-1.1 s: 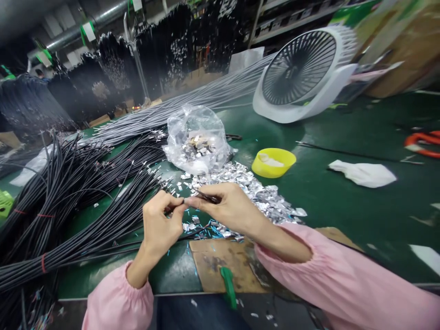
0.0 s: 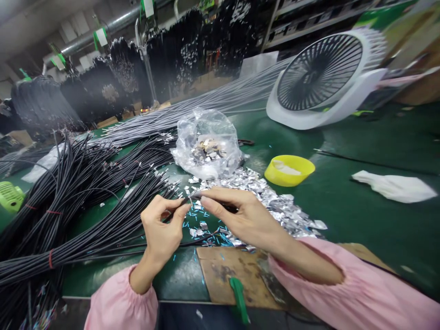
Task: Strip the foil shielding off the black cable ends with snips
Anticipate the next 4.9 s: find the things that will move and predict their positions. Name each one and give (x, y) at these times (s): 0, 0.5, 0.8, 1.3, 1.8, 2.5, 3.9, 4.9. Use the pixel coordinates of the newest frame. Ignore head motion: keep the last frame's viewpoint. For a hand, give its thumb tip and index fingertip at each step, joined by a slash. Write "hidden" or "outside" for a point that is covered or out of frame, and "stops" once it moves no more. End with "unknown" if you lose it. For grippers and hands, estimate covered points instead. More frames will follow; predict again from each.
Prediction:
black cable: (184, 202) (183, 205) (191, 210) (195, 210) (192, 208) (191, 208) (182, 207) (183, 211)
left hand: (185, 204)/(185, 204) (186, 199)/(190, 214) (192, 209)/(193, 218) (194, 209)/(198, 225) (193, 204)/(197, 218) (195, 209)/(193, 215) (179, 211)/(179, 218) (187, 202)/(180, 232)
right hand: (197, 197)/(189, 203) (201, 196)/(194, 196) (203, 203)/(206, 216) (208, 208)/(202, 218) (203, 204)/(203, 213) (204, 201)/(207, 212) (199, 202)/(190, 207) (200, 205)/(194, 213)

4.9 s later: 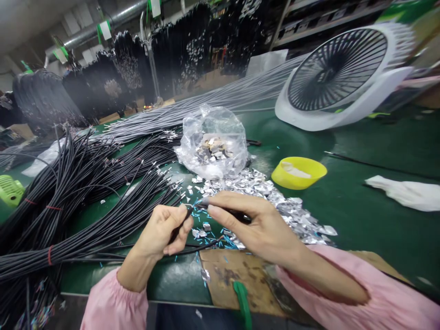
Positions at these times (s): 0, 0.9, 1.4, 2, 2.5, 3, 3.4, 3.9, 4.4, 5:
dark metal snips: (239, 216) (241, 195) (245, 193) (248, 217) (238, 216) (239, 217) (240, 217) (235, 214) (245, 211) (250, 234)
black cable: (188, 212) (204, 217) (199, 215) (199, 216) (184, 208) (187, 209) (188, 211) (189, 210) (206, 226) (199, 215)
left hand: (193, 202)/(184, 234) (209, 218)/(198, 230) (206, 218)/(194, 228) (210, 220)/(191, 228) (183, 212)/(181, 220) (183, 213)/(187, 220) (187, 209)/(192, 225) (188, 210)/(186, 218) (206, 221)/(197, 240) (199, 214)/(194, 234)
right hand: (206, 207)/(199, 214) (207, 203)/(223, 226) (206, 190)/(211, 199) (210, 208)/(212, 214) (204, 204)/(194, 210) (204, 203)/(194, 212) (206, 202)/(198, 212) (203, 208)/(202, 212) (210, 222)/(217, 234) (232, 205)/(224, 214)

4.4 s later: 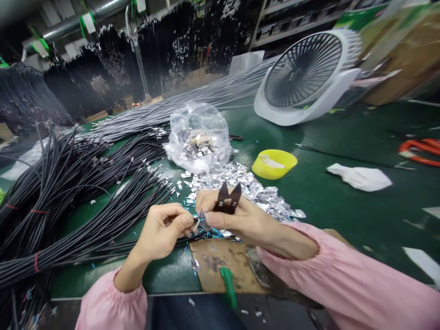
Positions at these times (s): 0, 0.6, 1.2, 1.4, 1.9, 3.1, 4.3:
dark metal snips: (228, 202) (232, 222) (229, 205) (264, 186) (224, 206) (220, 206) (228, 192)
black cable: (193, 218) (187, 209) (191, 218) (173, 219) (181, 212) (183, 210) (186, 211)
left hand: (194, 213)/(186, 233) (187, 208)/(184, 227) (192, 213)/(186, 231) (187, 214)/(174, 226) (184, 210)/(177, 223) (183, 210)/(178, 224) (182, 209)/(184, 227)
right hand: (196, 214)/(203, 225) (216, 197)/(209, 205) (195, 210)/(204, 224) (227, 180)/(225, 193) (196, 199)/(196, 207) (199, 201)/(199, 210) (194, 200)/(189, 197)

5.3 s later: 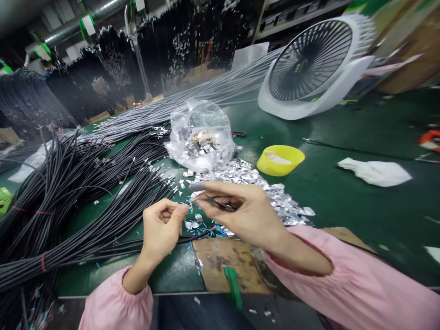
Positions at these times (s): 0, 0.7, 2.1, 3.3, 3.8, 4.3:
dark metal snips: (223, 204) (216, 195) (218, 206) (222, 210) (206, 216) (204, 218)
black cable: hidden (169, 195) (180, 201) (180, 203) (186, 209) (185, 210)
left hand: (187, 202)/(182, 216) (170, 197)/(170, 198) (177, 202)/(184, 204) (176, 202)/(182, 207) (180, 208)/(185, 221) (185, 208)/(187, 213)
right hand: (201, 203)/(188, 189) (199, 189)/(189, 194) (191, 199)/(183, 199) (213, 199)/(198, 203) (219, 204)/(196, 208) (208, 199)/(192, 204)

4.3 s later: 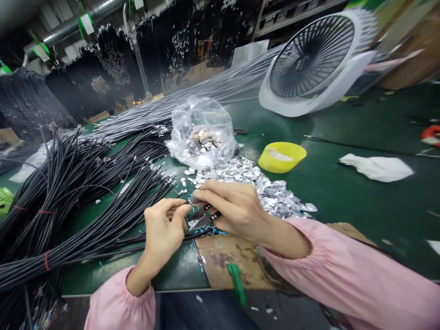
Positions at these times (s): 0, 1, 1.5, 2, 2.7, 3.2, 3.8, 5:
dark metal snips: (207, 214) (215, 203) (218, 190) (222, 206) (224, 206) (225, 205) (224, 191) (221, 211)
black cable: (187, 207) (187, 203) (185, 205) (179, 203) (180, 204) (180, 203) (193, 211) (194, 211)
left hand: (188, 205)/(190, 210) (201, 206)/(189, 211) (183, 206)/(184, 216) (176, 206)/(179, 212) (177, 206)/(180, 213) (183, 199)/(184, 220) (200, 212)/(189, 224) (198, 209)/(192, 223)
right hand: (211, 196)/(194, 201) (203, 197)/(194, 202) (188, 201)/(206, 212) (194, 200)/(184, 206) (193, 200)/(183, 205) (195, 199)/(189, 206) (192, 201)/(206, 215) (212, 189)/(209, 201)

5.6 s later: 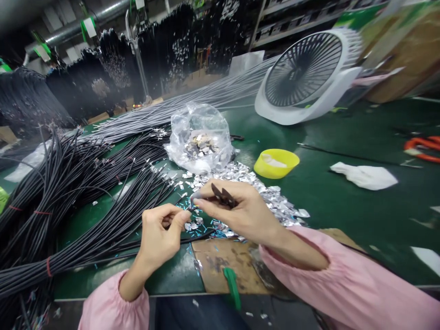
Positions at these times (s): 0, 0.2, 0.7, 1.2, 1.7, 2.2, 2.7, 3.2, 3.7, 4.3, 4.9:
dark metal snips: (224, 198) (223, 191) (222, 207) (223, 208) (224, 209) (224, 209) (224, 210) (224, 209) (222, 198) (219, 202) (229, 189)
black cable: (186, 211) (186, 212) (177, 205) (178, 206) (178, 207) (179, 207) (179, 207) (178, 205) (180, 210) (189, 209) (184, 211)
left hand: (188, 213)/(190, 224) (189, 214)/(188, 221) (179, 206)/(179, 216) (177, 210)/(177, 217) (178, 209)/(178, 216) (177, 210)/(178, 217) (177, 209)/(180, 214) (178, 203)/(181, 220) (185, 205)/(181, 220) (201, 212)/(190, 224) (187, 207)/(187, 219)
right hand: (194, 198)/(199, 209) (192, 201)/(197, 207) (194, 200)/(180, 204) (193, 200)/(182, 209) (193, 202)/(184, 210) (193, 201)/(185, 210) (191, 201)/(183, 209) (194, 200)/(184, 205) (189, 201)/(205, 212) (189, 199)/(209, 213) (201, 189)/(200, 194)

